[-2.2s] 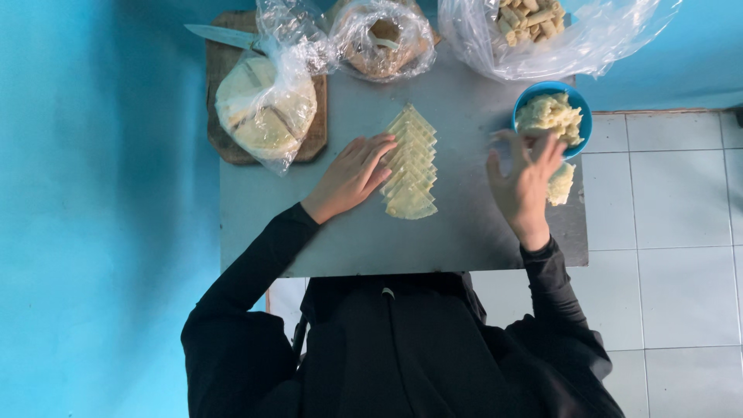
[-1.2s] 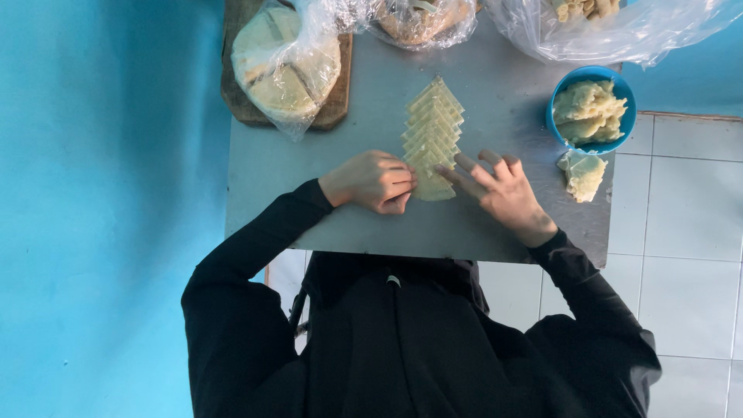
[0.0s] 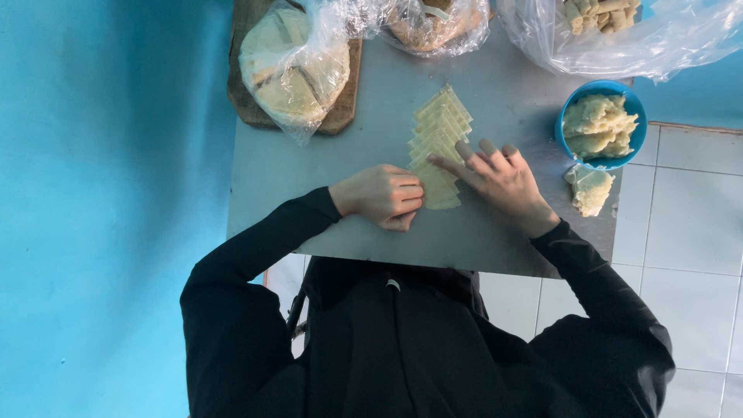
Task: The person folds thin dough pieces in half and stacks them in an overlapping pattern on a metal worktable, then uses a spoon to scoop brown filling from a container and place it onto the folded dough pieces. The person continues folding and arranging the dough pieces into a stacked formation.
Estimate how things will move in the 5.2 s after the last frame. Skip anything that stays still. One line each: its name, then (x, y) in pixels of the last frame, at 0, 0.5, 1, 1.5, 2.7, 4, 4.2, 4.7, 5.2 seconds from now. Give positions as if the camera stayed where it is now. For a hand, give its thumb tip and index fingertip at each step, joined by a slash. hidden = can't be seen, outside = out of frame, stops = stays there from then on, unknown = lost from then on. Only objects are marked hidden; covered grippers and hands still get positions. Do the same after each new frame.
left hand: (408, 215)/(408, 204) (406, 212)/(408, 194) (407, 212)/(410, 195) (409, 211)/(410, 196) (405, 205)/(418, 193) stops
right hand: (472, 164)/(433, 157) (468, 163)/(434, 146) (475, 149)/(440, 126) (486, 125)/(445, 102) (549, 184)/(618, 154) (639, 185)/(654, 168) (653, 141)/(683, 122) (649, 102)/(669, 80) (549, 170)/(588, 152)

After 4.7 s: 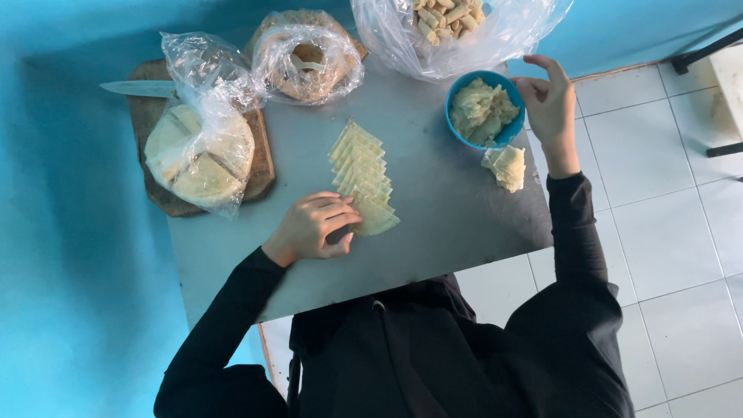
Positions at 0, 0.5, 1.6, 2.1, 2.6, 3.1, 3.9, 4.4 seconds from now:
right hand: (519, 76)/(527, 53) (463, 161)/(485, 136) (471, 148)/(484, 135) (471, 151)/(477, 135) (470, 150)/(492, 136) (432, 185)/(392, 181) (408, 170)/(365, 171) (410, 150)/(363, 155)

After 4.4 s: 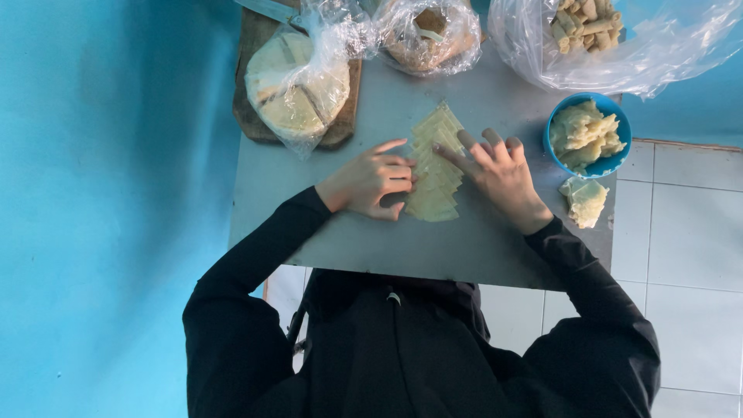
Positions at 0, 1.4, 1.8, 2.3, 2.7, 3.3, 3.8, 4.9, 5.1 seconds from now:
left hand: (398, 207)/(404, 190) (399, 203)/(406, 192) (399, 202)/(406, 192) (399, 200)/(406, 191) (400, 199)/(409, 190) (401, 200)/(411, 190) (401, 199)/(411, 190) (393, 194)/(406, 190) (393, 192)/(406, 189)
right hand: (480, 155)/(435, 143) (469, 134)/(444, 126) (471, 135)/(441, 123) (483, 135)/(447, 112) (494, 127)/(455, 112) (490, 130)/(444, 119) (499, 119)/(456, 94) (669, 197)/(631, 162) (680, 184)/(629, 152)

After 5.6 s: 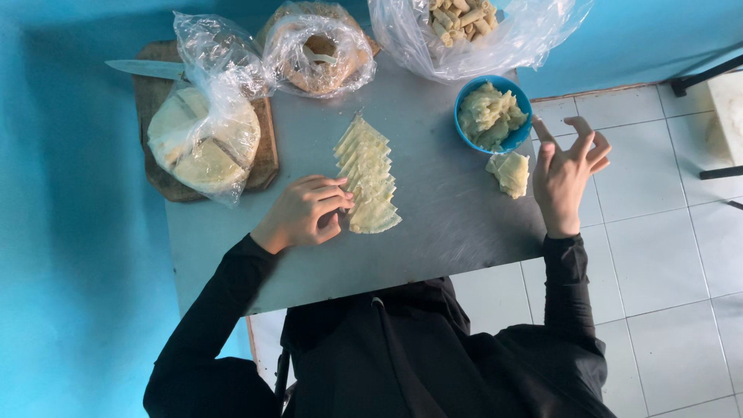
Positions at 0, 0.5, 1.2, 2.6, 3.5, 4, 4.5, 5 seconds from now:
pale plastic spoon: (322, 58) (322, 58) hidden (325, 60) (357, 50) (401, 181) (391, 201) (384, 213)
left hand: (335, 213)/(346, 205) (354, 230)/(352, 209) (362, 226)/(377, 219) (368, 232)/(380, 227) (372, 226)/(372, 218) (364, 215)/(360, 208) (363, 210)/(353, 205) (363, 215)/(353, 206)
right hand: (546, 142)/(533, 127) (493, 140)/(511, 133) (345, 60)/(356, 41) (336, 53)/(325, 57) (404, 37)/(385, 40) (447, 161)/(429, 167) (425, 203)/(418, 201) (417, 231)/(409, 223)

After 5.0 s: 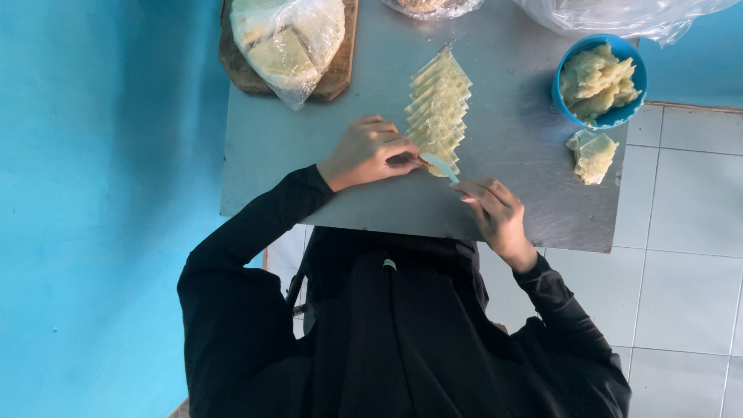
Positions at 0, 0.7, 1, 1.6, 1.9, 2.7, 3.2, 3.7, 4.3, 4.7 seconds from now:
pale plastic spoon: (442, 167) (461, 166) (461, 164) outside outside (472, 33) (467, 143) (451, 158) (459, 166) (477, 150)
left hand: (416, 165)/(410, 154) (415, 168)/(410, 159) (414, 169)/(411, 162) (411, 171)/(420, 165) (413, 170)/(422, 165) (414, 168)/(418, 158) (420, 159)/(417, 153) (417, 157)/(415, 151) (417, 161)/(415, 154) (417, 162)/(420, 157)
right hand: (465, 197)/(460, 186) (503, 166)/(486, 165) (506, 158)/(489, 160) outside outside (532, 24)/(506, 31) (510, 149)/(495, 151) (480, 183)/(474, 175) (485, 195)/(480, 184) (522, 157)/(501, 154)

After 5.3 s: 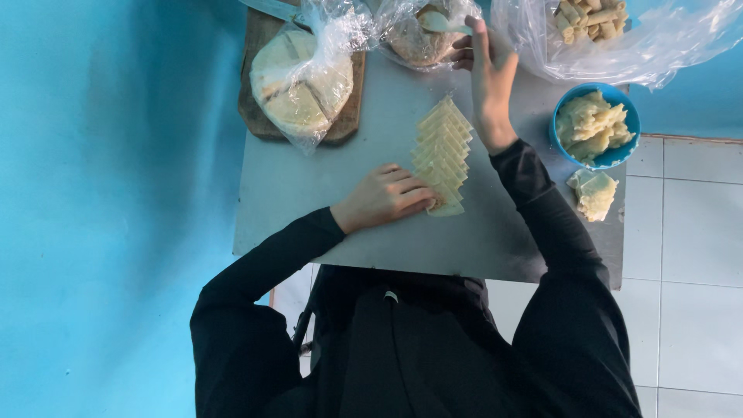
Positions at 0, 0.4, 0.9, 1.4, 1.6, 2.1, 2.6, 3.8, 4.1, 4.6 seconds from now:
left hand: (426, 206)/(427, 197) (420, 217)/(430, 206) (418, 223)/(428, 209) (421, 224)/(429, 210) (421, 224)/(431, 210) (421, 228)/(429, 211) (419, 224)/(428, 208) (429, 212)/(423, 204) (426, 208)/(420, 199) (423, 210)/(420, 201)
right hand: (480, 14)/(463, 9) (462, 148)/(461, 136) (470, 226)/(465, 212) (461, 218)/(446, 199) (453, 216)/(442, 198) (456, 225)/(441, 208) (459, 226)/(441, 207) (447, 210)/(452, 201) (447, 209)/(450, 199) (455, 217)/(447, 202)

